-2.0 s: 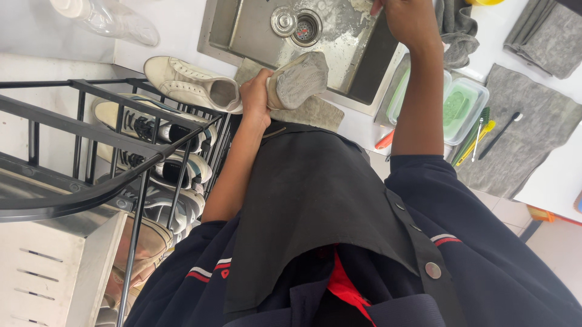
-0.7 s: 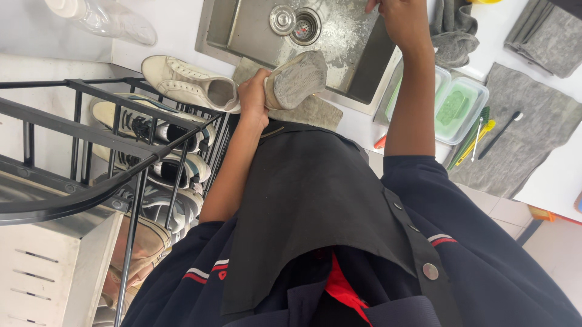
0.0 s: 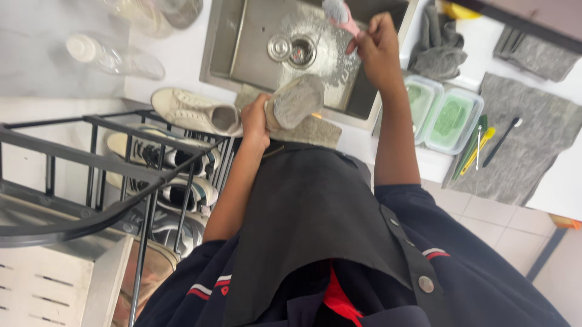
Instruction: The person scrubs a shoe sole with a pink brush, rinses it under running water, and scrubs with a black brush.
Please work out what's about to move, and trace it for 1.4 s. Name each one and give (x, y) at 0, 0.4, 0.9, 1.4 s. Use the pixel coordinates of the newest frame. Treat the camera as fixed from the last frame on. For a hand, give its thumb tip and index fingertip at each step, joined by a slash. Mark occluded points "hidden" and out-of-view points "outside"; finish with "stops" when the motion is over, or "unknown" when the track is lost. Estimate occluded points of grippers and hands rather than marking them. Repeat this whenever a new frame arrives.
pink brush: (346, 22) (356, 13) (354, 52) (363, 84)
right hand: (361, 38)/(373, 33) (369, 30)/(378, 32) (356, 74)/(359, 64) (361, 104)/(363, 97)

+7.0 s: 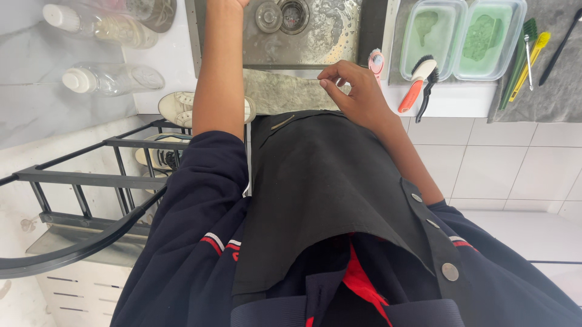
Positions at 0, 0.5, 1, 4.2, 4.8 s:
dirty white sneaker with grey sole: hidden hidden (310, 29) (283, 69) (293, 73)
black brush: (426, 94) (426, 94) (426, 94) outside (319, 47)
right hand: (320, 81)/(320, 80) (324, 91)/(323, 88) (343, 97)/(342, 97) outside (304, 34)/(318, 51)

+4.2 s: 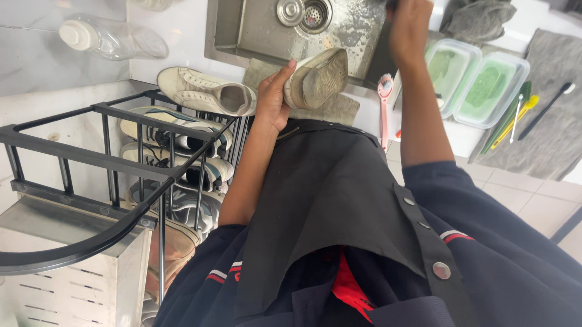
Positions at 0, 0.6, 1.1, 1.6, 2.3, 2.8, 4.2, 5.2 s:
dirty white sneaker with grey sole: (316, 78) (324, 84) (328, 83) stops
black brush: (392, 5) (359, 67) (367, 65) (366, 68) (379, 58) (375, 65) (369, 67) (365, 76)
left hand: (294, 63)/(297, 70) (307, 66)/(305, 73) (312, 67)/(303, 78) (317, 66)/(312, 74) (315, 66)/(297, 81) (314, 66)/(297, 81) (312, 64)/(294, 78) (317, 69)/(298, 84)
right hand: outside/(395, 19) (352, 53)/(360, 72) (358, 49)/(367, 73) (358, 50)/(366, 77) (374, 43)/(384, 68) (366, 50)/(373, 73) (368, 51)/(380, 77) (363, 56)/(368, 85)

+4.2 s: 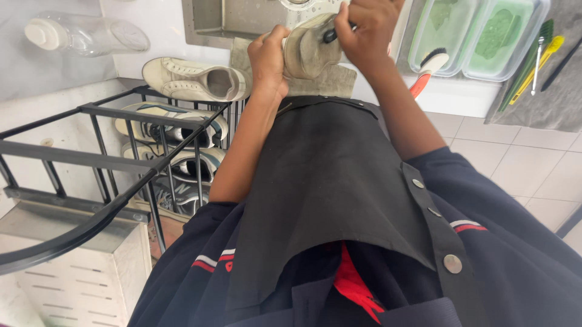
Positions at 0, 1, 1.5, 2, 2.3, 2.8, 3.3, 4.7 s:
black brush: (351, 25) (348, 35) (352, 30) (352, 32) (348, 37) (353, 31) (355, 23) (354, 30)
left hand: (287, 31)/(270, 49) (293, 35)/(274, 54) (294, 35)/(276, 56) (293, 38)/(286, 53) (292, 38)/(278, 57) (291, 39)/(281, 55) (293, 39)/(282, 55) (290, 40)/(272, 61)
right hand: (346, 5)/(363, 34) (341, 11)/(350, 45) (345, 9)/(354, 41) (347, 11)/(357, 40) (341, 12)/(352, 45) (346, 12)/(357, 41) (349, 5)/(358, 31) (349, 10)/(363, 41)

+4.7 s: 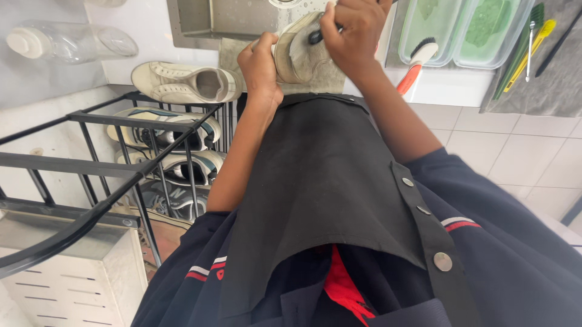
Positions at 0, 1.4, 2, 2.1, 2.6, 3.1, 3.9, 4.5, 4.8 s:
dirty white sneaker with grey sole: (300, 51) (299, 51) (299, 50) (299, 48) (302, 49) (302, 48) (291, 42) (284, 47) (286, 50)
black brush: (339, 25) (346, 36) (343, 41) (331, 58) (339, 38) (348, 23) (334, 45) (324, 45) (330, 48)
left hand: (275, 37)/(258, 60) (273, 40)/(264, 58) (271, 39)/(261, 59) (275, 38)/(261, 59) (278, 39)/(264, 60) (277, 39)/(267, 57) (261, 33)/(255, 47) (259, 36)/(249, 50) (259, 42)/(245, 59)
right hand: (333, 5)/(348, 35) (340, 21)/(352, 47) (331, 26)/(347, 50) (317, 37)/(333, 65) (328, 14)/(342, 44) (344, 13)/(354, 32) (324, 30)/(338, 55) (315, 24)/(327, 50) (323, 32)/(333, 55)

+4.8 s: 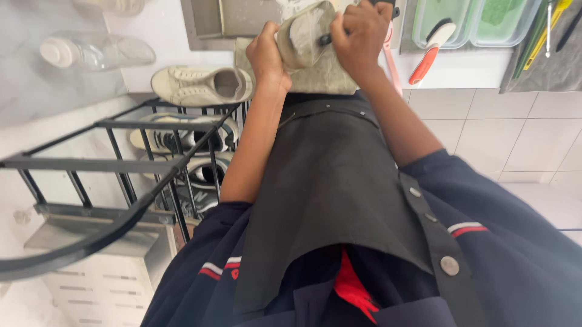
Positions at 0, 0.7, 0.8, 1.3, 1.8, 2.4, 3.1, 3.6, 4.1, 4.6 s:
dirty white sneaker with grey sole: (305, 36) (315, 40) (316, 40) (319, 40) (321, 36) (324, 36) (325, 36) (316, 37) (317, 34) (325, 33)
black brush: (348, 31) (351, 55) (360, 48) (362, 47) (364, 47) (368, 41) (360, 38) (338, 46) (337, 31) (350, 9)
left hand: (278, 31)/(265, 49) (287, 31)/(275, 53) (288, 34)/(275, 57) (291, 35)/(281, 59) (293, 30)/(283, 54) (296, 27)/(287, 47) (301, 24)/(295, 40) (301, 15)/(288, 30) (303, 9)/(284, 30) (306, 12)/(284, 29)
right hand: (340, 15)/(352, 38) (343, 35)/(351, 64) (355, 31)/(363, 57) (356, 29)/(364, 55) (357, 29)/(366, 55) (360, 23)/(369, 47) (348, 16)/(358, 45) (331, 16)/(356, 32) outside/(356, 16) outside/(372, 10)

